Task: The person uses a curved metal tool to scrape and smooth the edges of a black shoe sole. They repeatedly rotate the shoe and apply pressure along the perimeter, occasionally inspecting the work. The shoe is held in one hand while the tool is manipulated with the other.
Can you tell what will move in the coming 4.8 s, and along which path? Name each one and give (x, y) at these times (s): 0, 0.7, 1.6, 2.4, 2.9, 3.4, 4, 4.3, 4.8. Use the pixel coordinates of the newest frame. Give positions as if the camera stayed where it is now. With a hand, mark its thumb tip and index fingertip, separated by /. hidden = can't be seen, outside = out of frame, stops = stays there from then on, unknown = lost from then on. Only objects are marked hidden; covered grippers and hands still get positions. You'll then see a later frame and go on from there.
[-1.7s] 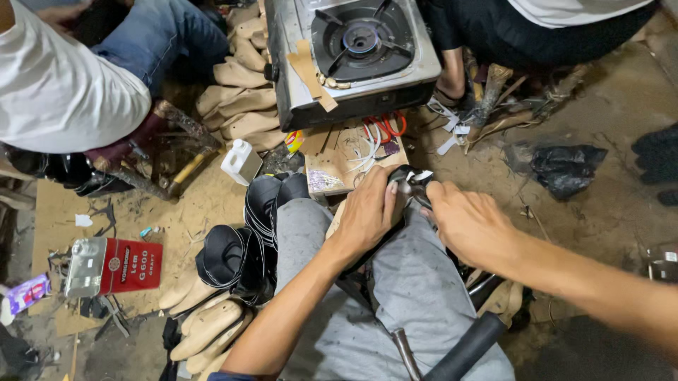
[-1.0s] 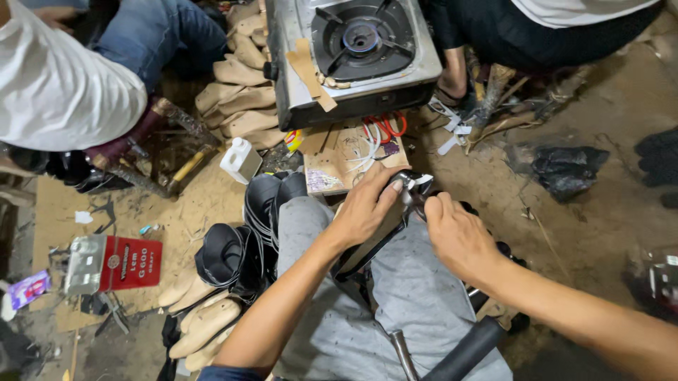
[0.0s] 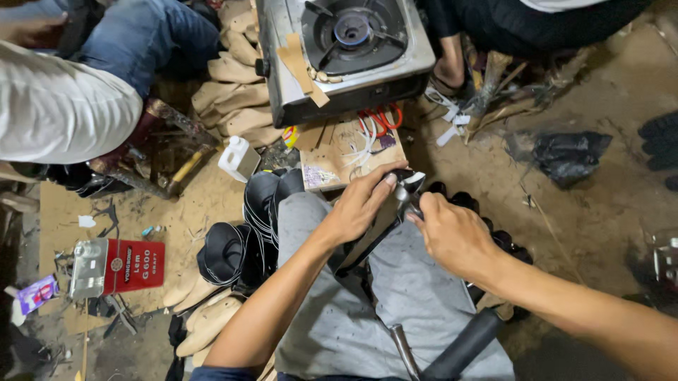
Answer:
black shoe on a last: (376, 224) (371, 224) (368, 235) (392, 256) (392, 256) (394, 259) (396, 264) stops
black-handled metal pincers: (413, 203) (417, 202) (398, 364) stops
curved metal hammer with black handle: (456, 355) (456, 355) (448, 348) (548, 247) (456, 254) (433, 209) (415, 214) (418, 209) (442, 250)
left hand: (391, 180)/(403, 164) (386, 185)/(400, 170) (361, 179)/(369, 165) (394, 219)/(394, 197) (392, 213)/(389, 191) (393, 213)/(388, 189) (399, 214)/(392, 186) (396, 218)/(392, 186) (351, 181)/(399, 188)
right hand: (414, 214)/(429, 206) (414, 216)/(424, 205) (449, 335)/(437, 315) (527, 307)/(523, 269) (416, 254)/(422, 234) (424, 232)/(431, 222) (411, 233)/(416, 222) (423, 238)/(431, 234) (422, 261)/(426, 245)

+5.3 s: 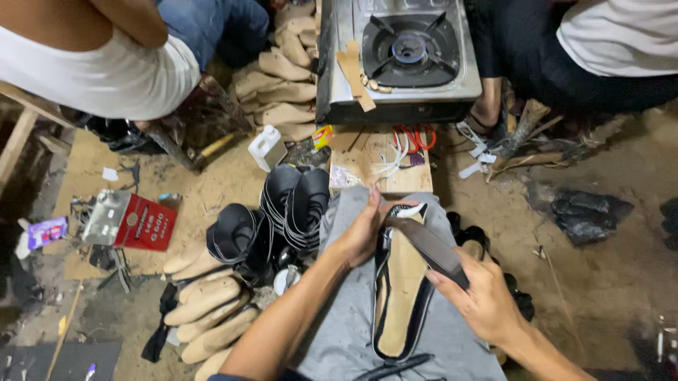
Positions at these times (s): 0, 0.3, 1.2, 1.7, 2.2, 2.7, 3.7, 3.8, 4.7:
black shoe on a last: (403, 280) (403, 281) (402, 281) (401, 241) (385, 202) (362, 182) (414, 240) (435, 204) (466, 13)
curved metal hammer with black handle: (436, 252) (441, 232) (465, 220) (525, 227) (505, 228) (431, 266) hidden hidden hidden
left hand: (371, 188)/(418, 206) (368, 191)/(413, 203) (408, 233)/(409, 207) (403, 231)/(399, 190) (401, 205)/(396, 165) (368, 160)/(360, 125) (356, 175)/(397, 167) (366, 180)/(396, 168) (392, 214)/(404, 205)
right hand: (433, 281)/(440, 263) (436, 263)/(438, 260) (441, 237)/(440, 244) (484, 261)/(486, 245) (462, 269)/(463, 246) (420, 270)/(416, 261) (427, 262)/(388, 256) (459, 228)/(416, 221) (456, 39)/(432, 31)

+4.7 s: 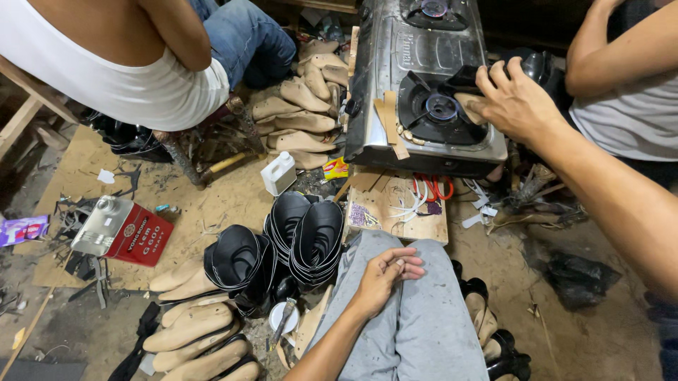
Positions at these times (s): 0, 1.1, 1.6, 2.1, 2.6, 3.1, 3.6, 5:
black shoe on a last: (498, 85) (501, 89) (439, 241) (420, 266) (395, 297) (417, 237) (427, 243) (415, 257)
black-handled metal pincers: outside outside outside outside outside (481, 365) (502, 321) (571, 326)
left hand: (402, 259)/(414, 251) (398, 261)/(411, 252) (394, 238)/(405, 228) (402, 262)/(406, 239) (385, 244)/(406, 235) (425, 228)/(415, 205) (422, 243)/(424, 201) (422, 259)/(423, 227)
right hand: (486, 106)/(464, 93) (496, 116)/(477, 91) (445, 283)/(468, 256) (400, 329)/(438, 299) (433, 322)/(388, 314) outside (443, 305)/(444, 296) (454, 287)/(466, 286)

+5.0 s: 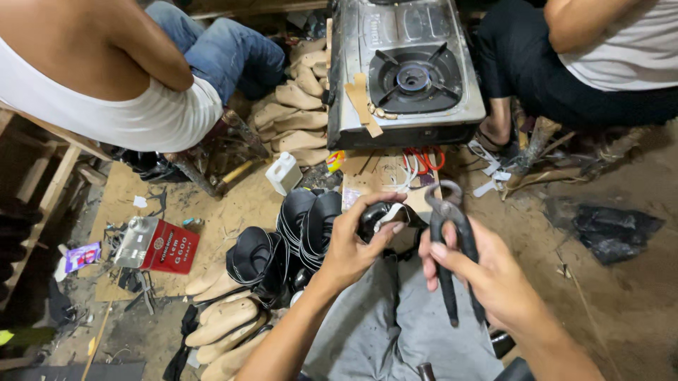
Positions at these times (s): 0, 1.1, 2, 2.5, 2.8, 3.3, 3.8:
black-handled metal pincers: (452, 243) (425, 237) (415, 218) (410, 225) (404, 228) (416, 233) (403, 232)
left hand: (399, 226)/(394, 194) (401, 231)/(397, 191) (373, 208)/(390, 184) (379, 211)/(395, 185) (383, 201)/(394, 178) (387, 229)/(365, 171) (385, 214)/(378, 167)
right hand: (431, 247)/(444, 244) (419, 255)/(426, 238) (418, 245)/(433, 229) (413, 243)/(428, 233) (422, 246)/(425, 237) (438, 265)/(433, 248) (415, 249)/(420, 244)

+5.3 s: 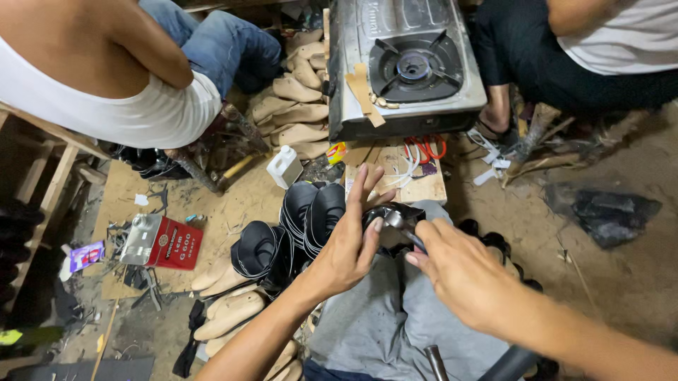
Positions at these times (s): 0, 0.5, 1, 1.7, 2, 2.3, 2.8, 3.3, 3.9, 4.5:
black shoe on a last: (392, 225) (389, 221) (380, 225) (395, 232) (390, 232) (384, 235) (383, 237) (382, 238) (378, 238) (372, 239)
black-handled metal pincers: (409, 232) (410, 246) (397, 218) (415, 259) (403, 251) (390, 254) (389, 259) (385, 264) (376, 267) (374, 276)
left hand: (378, 223)/(363, 167) (368, 214)/(358, 163) (373, 227)/(366, 171) (375, 239)/(372, 186) (371, 236)/(355, 184) (367, 233)/(362, 189) (368, 240)/(360, 197) (365, 242)/(356, 197) (355, 246)/(357, 226) (344, 257)/(348, 232)
right hand: (417, 262)/(426, 245) (405, 271)/(412, 255) (388, 228)/(399, 214) (414, 287)/(403, 266) (406, 275)/(415, 258) (398, 266)/(402, 260) (393, 271)/(401, 265) (382, 274)/(397, 269) (377, 281)/(388, 274) (365, 294)/(376, 287)

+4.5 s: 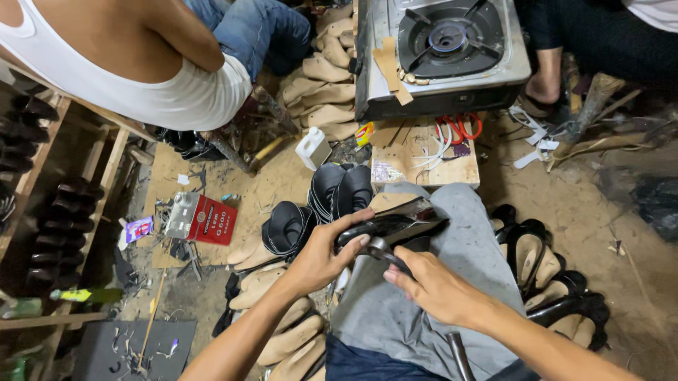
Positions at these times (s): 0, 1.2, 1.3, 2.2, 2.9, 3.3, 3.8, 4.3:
black shoe on a last: (394, 222) (431, 253) (436, 253) (442, 266) (444, 268) stops
black-handled metal pincers: (392, 259) (393, 351) stops
curved metal hammer with black handle: (462, 360) (512, 378) (531, 322) (500, 211) (549, 276) (500, 270) (527, 247) (553, 245)
left hand: (364, 239)/(370, 214) (417, 178)/(449, 197) (421, 170)/(459, 198) (420, 176)/(460, 206) (422, 175)/(461, 205) (429, 176)/(461, 204) stops
right hand: (387, 277)/(398, 270) outside/(517, 364) (535, 349)/(530, 313) (488, 239)/(495, 237) (505, 280)/(506, 284) (478, 280)/(496, 273) (487, 253)/(497, 253) (494, 247)/(498, 238)

